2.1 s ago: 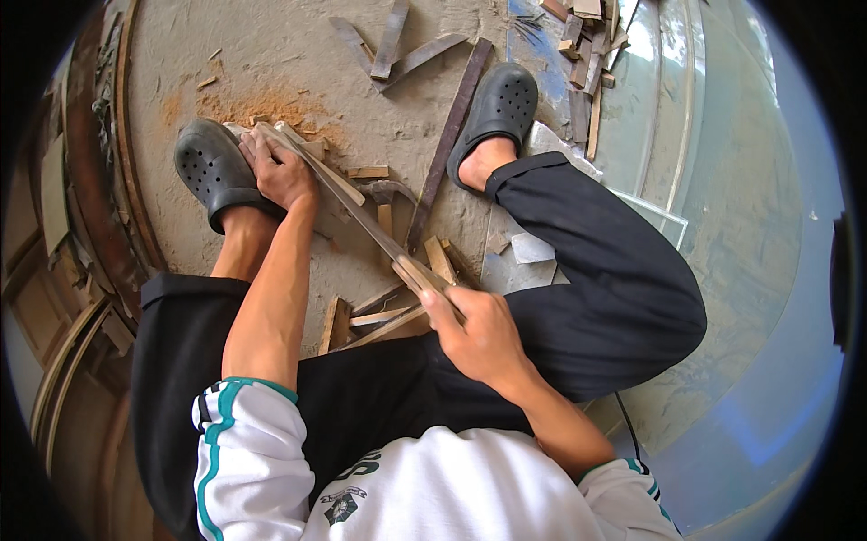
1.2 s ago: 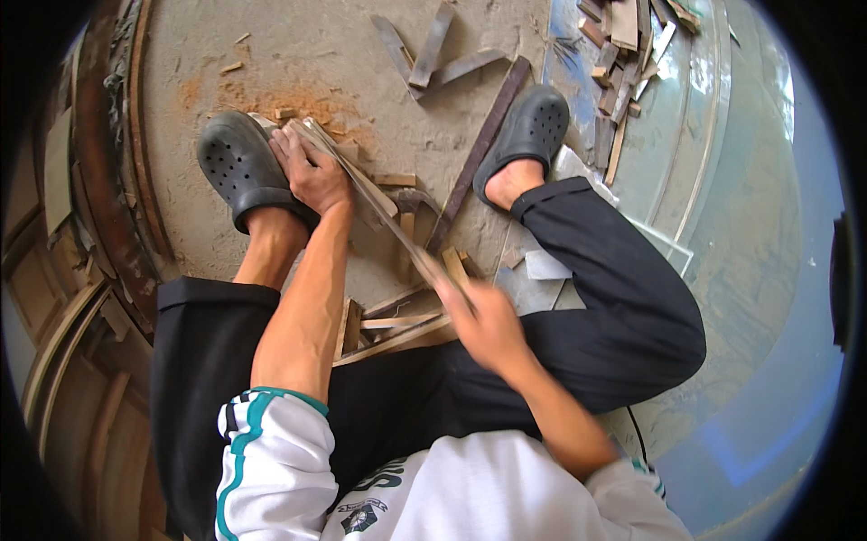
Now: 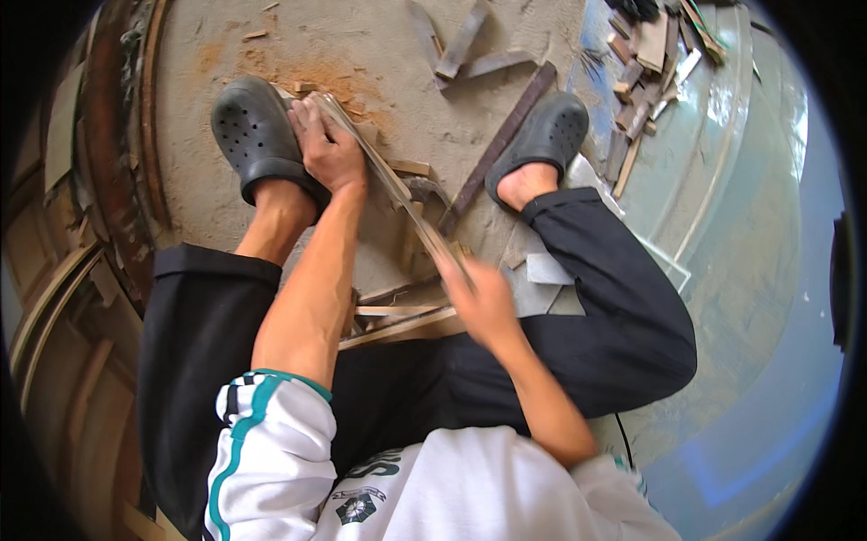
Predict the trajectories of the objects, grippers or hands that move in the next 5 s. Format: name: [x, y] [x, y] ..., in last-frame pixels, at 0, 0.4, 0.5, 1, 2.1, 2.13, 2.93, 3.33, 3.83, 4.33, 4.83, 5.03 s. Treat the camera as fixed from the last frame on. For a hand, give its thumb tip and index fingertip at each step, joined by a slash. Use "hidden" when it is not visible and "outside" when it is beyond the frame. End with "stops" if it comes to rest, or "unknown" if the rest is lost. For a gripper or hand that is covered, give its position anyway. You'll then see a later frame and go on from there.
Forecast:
hand saw with wooden handle: [410, 212] [409, 210] [383, 167] [385, 173] [398, 189] [385, 171] [382, 162] [381, 163] [408, 203] [440, 241] [397, 177] [410, 213]
right hand: [435, 245]/[434, 254] [435, 248]/[438, 262] [414, 212]/[424, 238] [413, 216]/[429, 247] [425, 232]/[431, 238] [413, 209]/[423, 227] [411, 195]/[429, 220] [409, 199]/[427, 224] [434, 243]/[448, 268] [461, 276]/[459, 275] [428, 215]/[441, 238] [436, 259]/[449, 279]

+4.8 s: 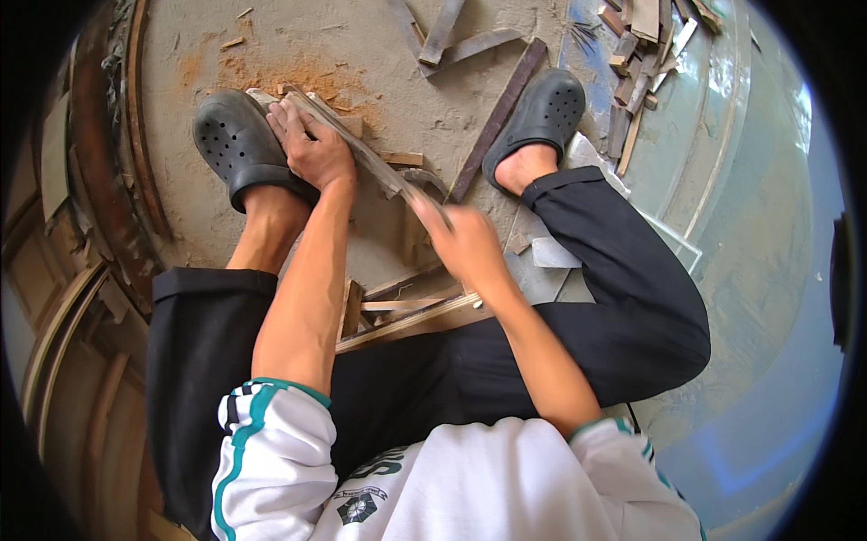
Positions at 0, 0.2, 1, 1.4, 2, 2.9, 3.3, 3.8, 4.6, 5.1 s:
hand saw with wooden handle: [386, 172] [403, 207] [413, 216] [413, 216] [372, 154] [389, 181] [395, 187] [437, 234] [435, 228] [394, 175]
right hand: [421, 208]/[437, 230] [432, 253]/[448, 272] [444, 262]/[451, 266] [447, 263]/[450, 262] [405, 196]/[426, 210] [420, 223]/[430, 230] [425, 227]/[430, 227] [466, 269]/[460, 258] [455, 260]/[465, 269] [432, 220]/[453, 244]

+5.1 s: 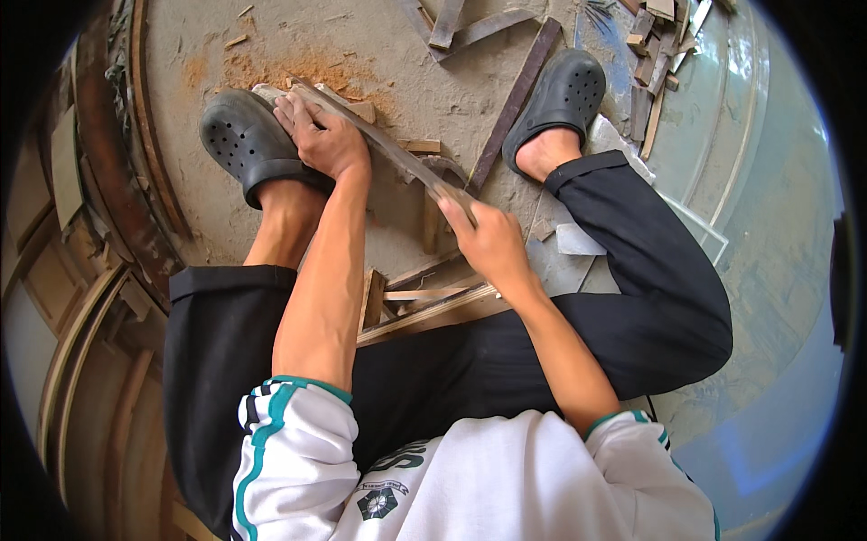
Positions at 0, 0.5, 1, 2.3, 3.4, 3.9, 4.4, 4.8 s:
hand saw with wooden handle: [409, 164] [407, 158] [383, 186] [464, 187] [443, 248] [435, 240] [441, 236] [433, 242]
right hand: [451, 209]/[473, 233] [444, 193]/[470, 218] [421, 263]/[449, 248] [510, 261]/[516, 280] [488, 327]/[505, 341] [479, 313]/[494, 324] [484, 306]/[501, 320] [469, 319]/[489, 328]

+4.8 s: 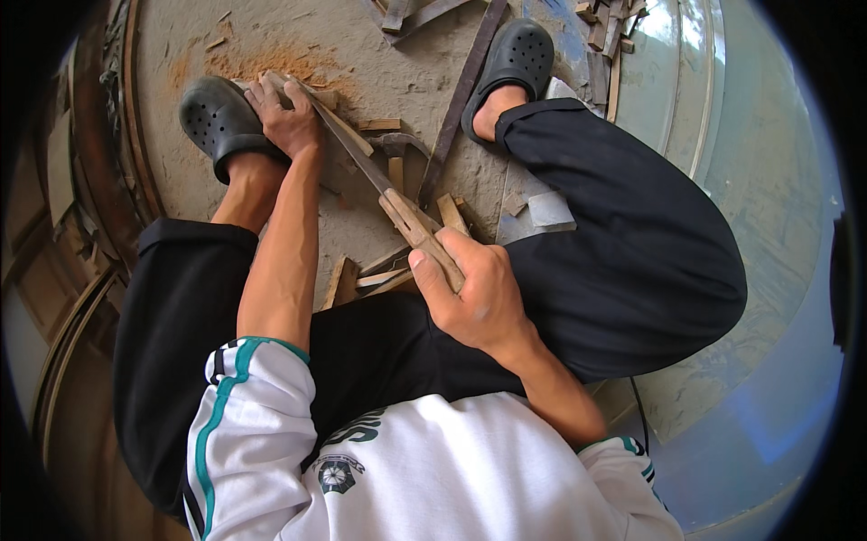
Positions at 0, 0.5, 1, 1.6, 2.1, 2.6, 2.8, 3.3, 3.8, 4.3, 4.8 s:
hand saw with wooden handle: [375, 179] [382, 168] [368, 176] [350, 146] [341, 131] [353, 145] [359, 151] [334, 119] [368, 157] [416, 196] [398, 177]
right hand: [418, 256]/[442, 271] [429, 238]/[458, 260] [412, 259]/[437, 275] [391, 206]/[413, 222] [386, 183]/[409, 202] [397, 214]/[412, 224] [397, 211]/[405, 217] [384, 177]/[396, 187] [416, 220]/[422, 227] [466, 246]/[465, 251] [444, 245]/[462, 258]

